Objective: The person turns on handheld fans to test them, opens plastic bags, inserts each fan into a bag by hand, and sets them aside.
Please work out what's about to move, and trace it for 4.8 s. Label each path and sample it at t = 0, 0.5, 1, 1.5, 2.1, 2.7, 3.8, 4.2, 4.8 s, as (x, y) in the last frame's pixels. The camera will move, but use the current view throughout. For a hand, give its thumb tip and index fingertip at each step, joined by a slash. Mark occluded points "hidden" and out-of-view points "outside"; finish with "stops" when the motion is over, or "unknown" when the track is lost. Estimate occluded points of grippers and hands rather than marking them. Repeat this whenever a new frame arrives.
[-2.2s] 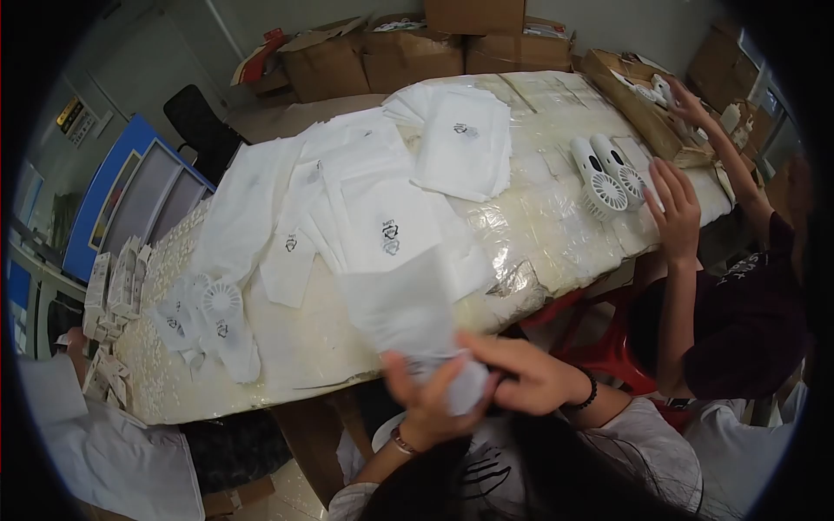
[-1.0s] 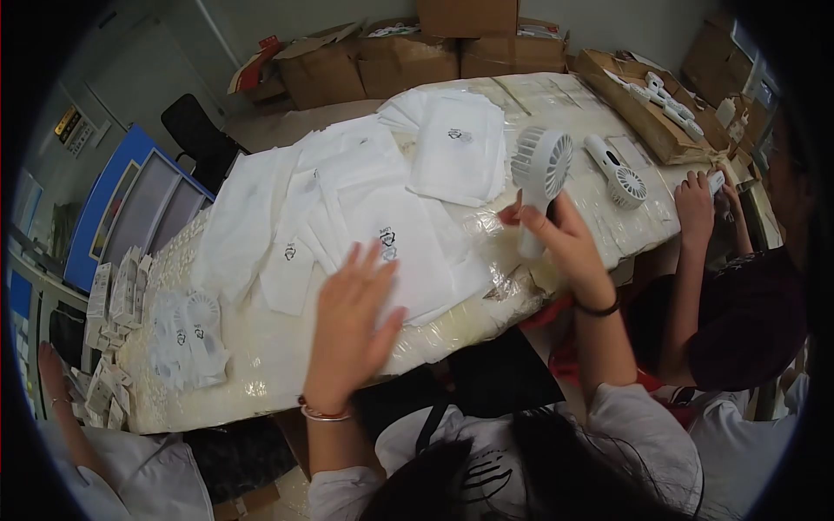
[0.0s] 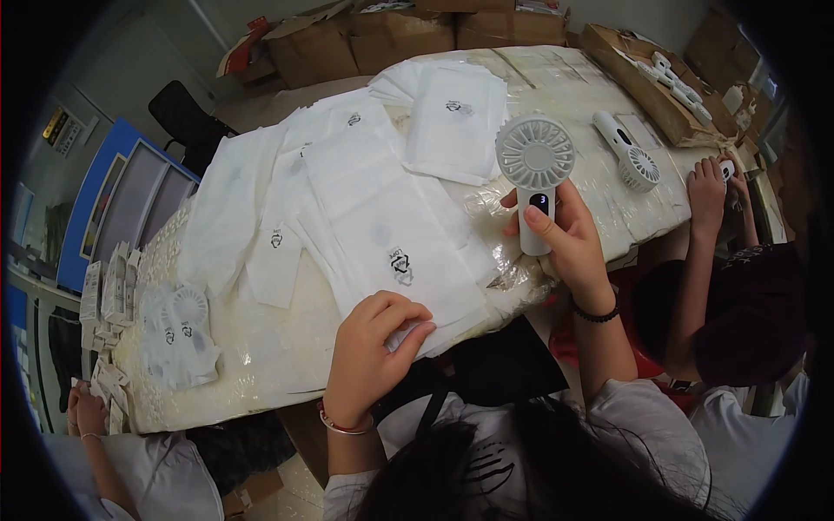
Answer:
white handheld fan: (536, 175) (542, 197) (529, 219) (510, 377) (486, 328) (430, 291) (201, 334) stops
white plastic bag: (404, 264) (395, 276) (387, 276) (394, 281) (416, 270) (426, 275) (201, 331) stops
white handheld fan: (629, 155) (629, 155) (629, 155) (629, 155) (629, 155) (629, 155) (564, 169) (568, 185) (550, 277)
white plastic bag: hidden hidden hidden hidden hidden (360, 247) (396, 264) stops
left hand: (426, 330)/(420, 316) (422, 319)/(417, 314) (423, 321)/(415, 310) (408, 309)/(404, 306) (455, 351)/(468, 344) (481, 360)/(486, 351) (429, 336)/(421, 319) (428, 327)/(419, 322) (410, 312)/(403, 307)
right hand: (528, 207)/(522, 171) (534, 223)/(525, 184) (535, 246)/(526, 208) (551, 370)/(493, 281) (510, 320)/(468, 295) (508, 380)/(478, 290) (546, 216)/(548, 178) (553, 214)/(543, 185) (568, 303)/(524, 226)

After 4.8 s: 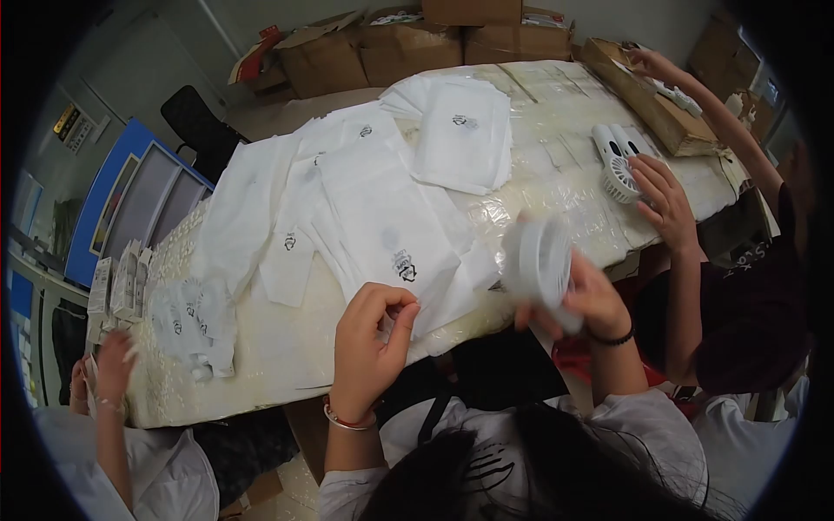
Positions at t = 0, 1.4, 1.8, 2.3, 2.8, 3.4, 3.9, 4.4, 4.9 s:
white handheld fan: (543, 274) (372, 293) (226, 335) (205, 329) stops
white plastic bag: (407, 260) (368, 282) (224, 331) (205, 326) stops
white handheld fan: (615, 169) (615, 169) (602, 168) (535, 182) (550, 190) (538, 271) (483, 333) stops
white plastic bag: hidden (405, 264) (405, 264) (405, 264) (406, 261) (406, 268) (438, 280) (425, 288) (402, 314)
left hand: (416, 310)/(409, 306) (416, 369)/(410, 357) (258, 369)/(254, 359) (351, 325)/(350, 308) (427, 320)/(419, 308) (400, 297)/(396, 293) (434, 341)/(426, 341) (451, 341)/(451, 340) (462, 323)/(459, 316)
right hand: (563, 301)/(523, 232) (591, 202)/(572, 184) (623, 162)/(591, 138) (535, 224)/(519, 193) (527, 230)/(532, 178) (553, 304)/(523, 237) (492, 352)/(464, 298) (502, 321)/(460, 308) (475, 356)/(476, 288)

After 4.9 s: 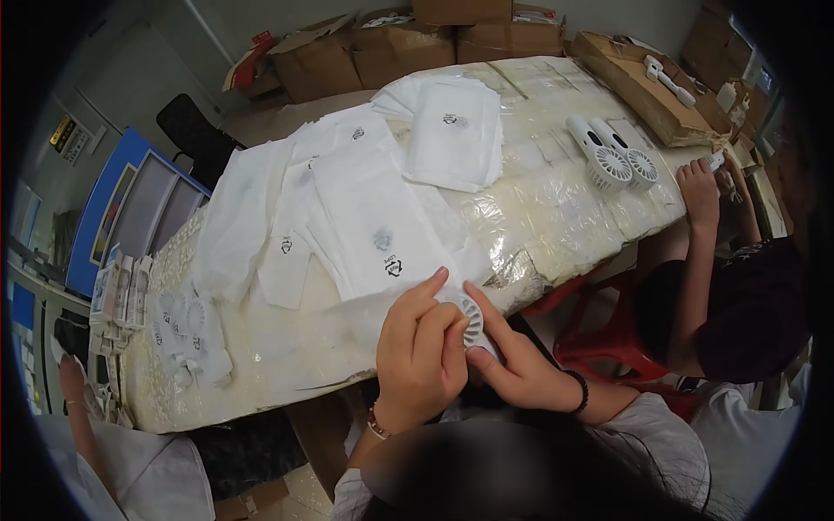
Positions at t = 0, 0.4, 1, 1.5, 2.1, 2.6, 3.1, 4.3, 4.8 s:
white handheld fan: (469, 326) (505, 355) (481, 335) (496, 306) (479, 344) (475, 337) (477, 363) (492, 352) (466, 314)
white plastic bag: (391, 310) (419, 325) (464, 245) (414, 269) (405, 295) (400, 288) (411, 273) (448, 272) (444, 299)
left hand: (456, 320)/(452, 312) (412, 319)/(406, 315) (427, 332)/(419, 330) (434, 340)/(428, 337) (421, 351)/(413, 349) (425, 364)/(417, 360) (384, 318)/(379, 316) (446, 355)/(440, 352) (505, 372)/(507, 362)
right hand: (470, 352)/(470, 284) (525, 329)/(472, 303) (500, 326)/(470, 287) (524, 304)/(495, 265) (495, 330)/(459, 289) (488, 332)/(454, 305) (503, 371)/(480, 303) (507, 347)/(479, 313) (516, 321)/(505, 262)

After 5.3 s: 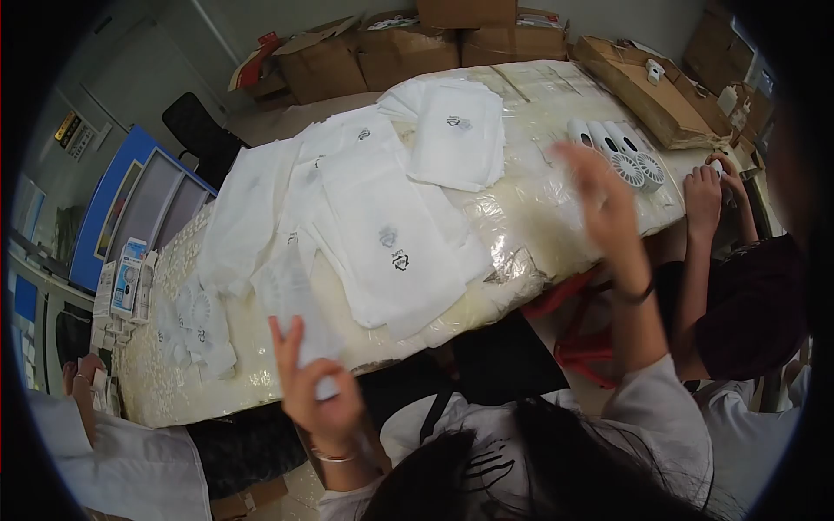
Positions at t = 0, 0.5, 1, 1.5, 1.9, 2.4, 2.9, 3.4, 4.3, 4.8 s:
white handheld fan: (300, 319) (213, 326) (215, 325) (215, 325) (215, 325) (215, 325) (215, 325) (215, 325) (215, 325) hidden
white plastic bag: (296, 310) (212, 322) (215, 322) (215, 322) (215, 322) (215, 322) (215, 322) (215, 322) (215, 322) hidden
white handheld fan: (584, 141) (536, 173) (523, 182) (514, 185) (513, 187) (515, 353) (479, 330) (458, 332) (264, 327) (216, 337)
white plastic bag: (397, 257) (397, 257) (397, 255) (396, 262) (394, 266) (410, 285) (422, 279) (407, 323) (262, 319) (216, 335)
white handheld fan: (618, 156) (618, 156) (618, 156) (618, 156) (618, 156) (618, 156) (618, 156) (618, 156) (618, 156) (526, 175)
left hand: (329, 366)/(331, 366) (236, 352)/(234, 348) (414, 321)/(413, 304) (410, 317)/(407, 305) (413, 310)/(404, 306) (425, 323)/(418, 319) (445, 351)/(445, 344) (461, 349)/(462, 346) (281, 368)/(282, 359) (286, 332)/(283, 313)
right hand: (581, 188)/(561, 153) (569, 175)/(551, 148) (520, 223)/(522, 198) (516, 222)/(517, 192) (511, 220)/(507, 185) (544, 359)/(496, 303) (500, 335)/(477, 298) (482, 350)/(479, 299) (628, 136)/(602, 110) (557, 189)/(543, 154)

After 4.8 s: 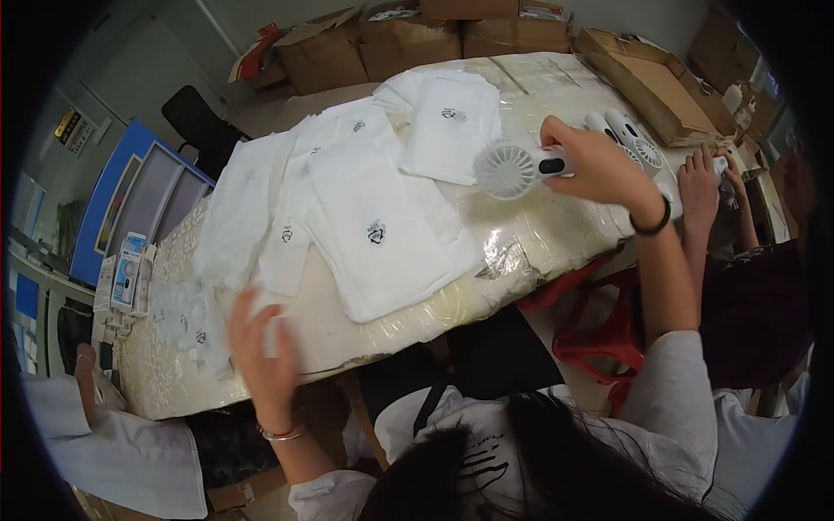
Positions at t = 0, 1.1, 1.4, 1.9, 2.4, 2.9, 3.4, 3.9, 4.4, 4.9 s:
white handheld fan: (520, 169) (523, 198) (519, 294) (479, 329) (466, 318) (447, 278) (236, 330) (208, 319) stops
white plastic bag: (380, 241) (395, 262) (390, 264) (413, 281) (403, 260) (440, 263) (234, 324) (208, 317) stops
white handheld fan: (607, 134) (607, 134) (607, 134) (607, 134) (607, 134) (607, 134) (607, 134) (557, 159) (477, 193) (485, 188)
left hand: (279, 325)/(275, 307) (416, 314)/(410, 308) (396, 298)/(392, 295) (416, 323)/(410, 321) (440, 345)/(441, 342) (485, 351)/(480, 333) (257, 362)/(248, 352) (316, 315)/(308, 290) (415, 322)/(408, 305) (408, 307)/(405, 304)
right hand: (553, 184)/(539, 148) (513, 243)/(514, 192) (538, 318)/(506, 250) (491, 342)/(468, 291) (481, 314)/(460, 282) (494, 282)/(455, 259) (631, 125)/(590, 96) (598, 146)/(571, 133) (510, 226)/(508, 188) (512, 222)/(508, 182)

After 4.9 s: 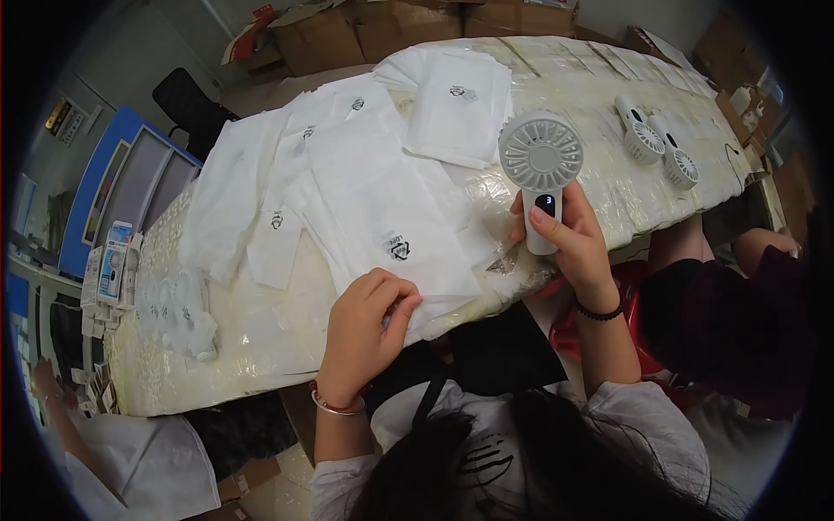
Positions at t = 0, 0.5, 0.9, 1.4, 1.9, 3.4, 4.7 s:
white handheld fan: (541, 173) (498, 366) (479, 328) (461, 317) (343, 282) (187, 314) (187, 314)
white plastic bag: (399, 247) (414, 258) (438, 258) (399, 267) (339, 270) (187, 311) (187, 311)
white handheld fan: (640, 134) (640, 134) (640, 134) (640, 134) (640, 134) (561, 170) (470, 322)
white plastic bag: hidden hidden hidden hidden (405, 249) (400, 245) (415, 268)
left hand: (412, 301)/(409, 298) (411, 301)/(406, 299) (418, 332)/(413, 334) (462, 335)/(469, 321) (379, 353)/(380, 345) (422, 319)/(413, 301) (409, 331)/(405, 331)
right hand: (532, 212)/(525, 167) (530, 366)/(468, 292) (493, 330)/(461, 278) (503, 314)/(483, 261) (523, 304)/(498, 248) (556, 200)/(557, 173) (492, 319)/(464, 274)

